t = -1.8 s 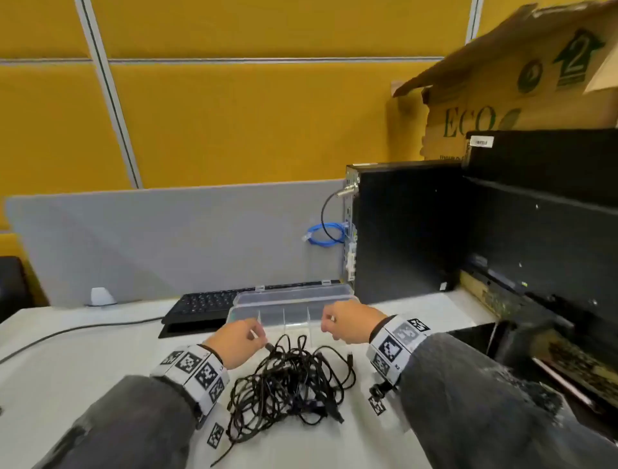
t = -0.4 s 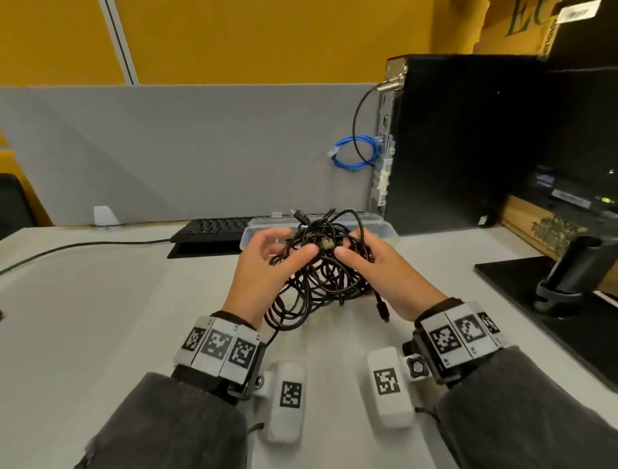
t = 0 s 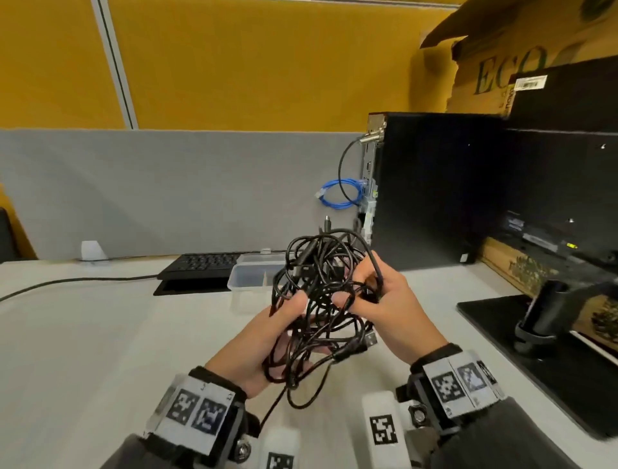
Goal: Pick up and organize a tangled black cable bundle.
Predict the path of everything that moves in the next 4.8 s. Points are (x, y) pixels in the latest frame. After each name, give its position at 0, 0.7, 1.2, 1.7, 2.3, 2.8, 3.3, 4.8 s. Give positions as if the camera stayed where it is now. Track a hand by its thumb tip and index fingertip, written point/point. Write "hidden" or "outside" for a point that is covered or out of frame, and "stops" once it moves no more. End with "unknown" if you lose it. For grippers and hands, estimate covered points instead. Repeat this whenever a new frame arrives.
tangled black cable bundle: (321, 295) (294, 272) (286, 269) (252, 251) (288, 294) (295, 310) (292, 311) (290, 313)
left hand: (310, 282)/(334, 298) (271, 271)/(289, 285) (261, 262)/(290, 277) (251, 257)/(289, 262) (285, 308)/(292, 323) (287, 284)/(290, 287) (285, 285)/(303, 294) (295, 342)/(276, 288)
right hand: (331, 298)/(356, 291) (347, 276)/(344, 278) (341, 272)/(338, 269) (299, 322)/(285, 346) (346, 279)/(370, 294) (347, 279)/(350, 295) (333, 283)/(341, 280) (326, 238)/(316, 245)

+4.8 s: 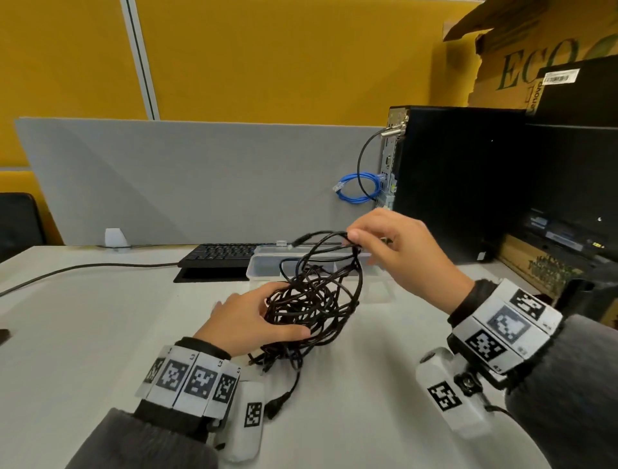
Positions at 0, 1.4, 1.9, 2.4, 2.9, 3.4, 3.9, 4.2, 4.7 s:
tangled black cable bundle: (311, 302) (266, 265) (274, 267) (297, 281) (303, 287) (297, 289) (275, 304) (256, 301) (256, 305)
left hand: (316, 330)/(296, 277) (261, 274)/(238, 260) (271, 282)/(247, 273) (295, 292)/(258, 279) (296, 298)/(263, 283) (283, 297)/(279, 266) (263, 304)/(268, 255) (244, 304)/(235, 256) (245, 306)/(225, 260)
right hand: (349, 229)/(339, 235) (335, 273)/(332, 278) (307, 285)/(305, 291) (303, 243)/(292, 235) (327, 219)/(326, 232) (313, 199)/(311, 214) (348, 190)/(379, 201) (374, 194)/(380, 201) (348, 250)/(352, 259)

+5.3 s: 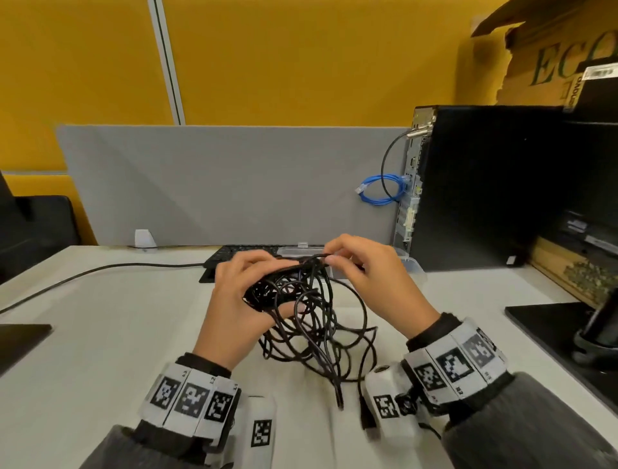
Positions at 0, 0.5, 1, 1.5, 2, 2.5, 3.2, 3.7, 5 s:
tangled black cable bundle: (307, 317) (305, 354) (292, 315) (282, 314) (259, 314) (255, 302) (234, 298) (249, 287) (245, 279)
left hand: (308, 307)/(296, 255) (289, 293)/(296, 292) (248, 264)/(257, 263) (232, 273)/(241, 269) (210, 276)/(210, 272) (217, 266)/(203, 264) (203, 289)/(174, 268) (214, 275)/(184, 264) (213, 268)/(173, 270)
right hand: (328, 254)/(320, 252) (322, 271)/(311, 273) (334, 304)/(328, 328) (343, 275)/(339, 292) (376, 253)/(375, 278) (360, 301)/(354, 295) (460, 227)/(456, 229) (339, 285)/(342, 291) (293, 263)/(308, 275)

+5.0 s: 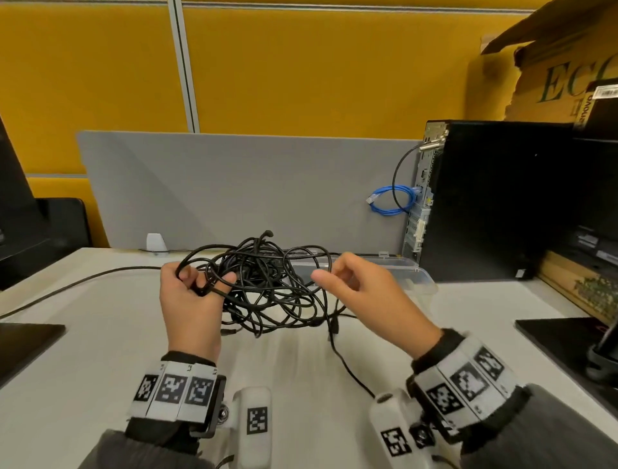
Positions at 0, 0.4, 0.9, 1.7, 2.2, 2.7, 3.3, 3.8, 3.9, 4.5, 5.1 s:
tangled black cable bundle: (263, 285) (282, 299) (279, 302) (255, 298) (267, 301) (236, 300) (254, 304) (240, 300) (244, 297) (258, 281) (279, 326)
left hand: (230, 273)/(193, 274) (254, 278)/(222, 272) (255, 287)/(237, 279) (228, 288)/(203, 280) (236, 291)/(212, 282) (200, 295)/(170, 285) (219, 292)/(193, 280) (206, 289)/(176, 281) (208, 288)/(178, 279) (225, 286)/(195, 277) (247, 285)/(258, 266)
right hand: (312, 271)/(324, 283) (316, 282)/(321, 282) (367, 213)/(363, 223) (457, 202)/(457, 228) (344, 287)/(348, 276) (505, 193)/(483, 212) (325, 319)/(335, 319) (438, 263)/(436, 274) (426, 268)/(410, 265) (381, 237)/(369, 253) (368, 256)/(360, 273)

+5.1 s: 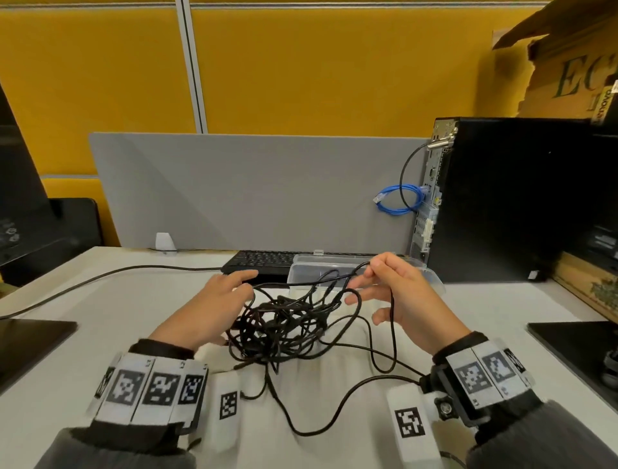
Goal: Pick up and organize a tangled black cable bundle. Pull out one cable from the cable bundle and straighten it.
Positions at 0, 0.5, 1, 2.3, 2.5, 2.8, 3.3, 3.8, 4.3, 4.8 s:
tangled black cable bundle: (283, 326) (311, 366) (303, 360) (324, 361) (330, 364) (344, 369) (339, 374) (349, 374) (339, 362) (357, 365)
left hand: (251, 284)/(262, 266) (328, 337)/(329, 342) (297, 276)/(298, 297) (345, 277)/(342, 286) (322, 232)/(325, 250) (249, 203)/(249, 199) (382, 298)/(368, 308) (292, 167)/(281, 201) (371, 267)/(366, 266) (231, 158)/(244, 185)
right hand: (372, 256)/(364, 273) (367, 285)/(364, 302) (379, 318)/(384, 339) (342, 285)/(355, 303) (350, 311)/(367, 320) (361, 304)/(374, 316) (357, 290)/(355, 291) (364, 323)/(384, 326) (354, 282)/(354, 274) (378, 311)/(388, 325)

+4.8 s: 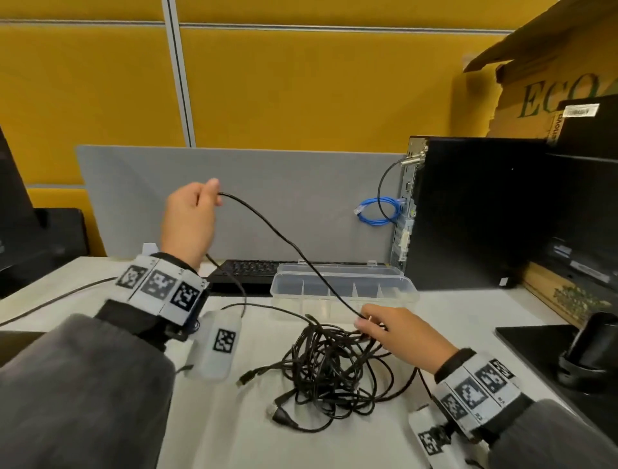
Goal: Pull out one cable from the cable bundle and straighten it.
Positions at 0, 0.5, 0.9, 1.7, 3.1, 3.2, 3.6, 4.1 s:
tangled black cable bundle: (331, 369) (323, 369) (327, 372) (324, 369) (353, 377) (355, 375) (346, 368) (279, 372)
left hand: (213, 176)/(225, 201) (336, 283)/(327, 303) (214, 213)/(227, 233) (328, 250)/(316, 283) (346, 349)/(349, 342) (342, 342)/(345, 345) (317, 315)/(331, 321) (278, 295)/(285, 309)
right hand: (353, 318)/(362, 331) (344, 312)/(359, 322) (349, 322)/(352, 333) (339, 326)/(354, 327) (381, 293)/(379, 301) (383, 297)/(382, 301) (326, 302)/(336, 313) (481, 196)/(468, 207)

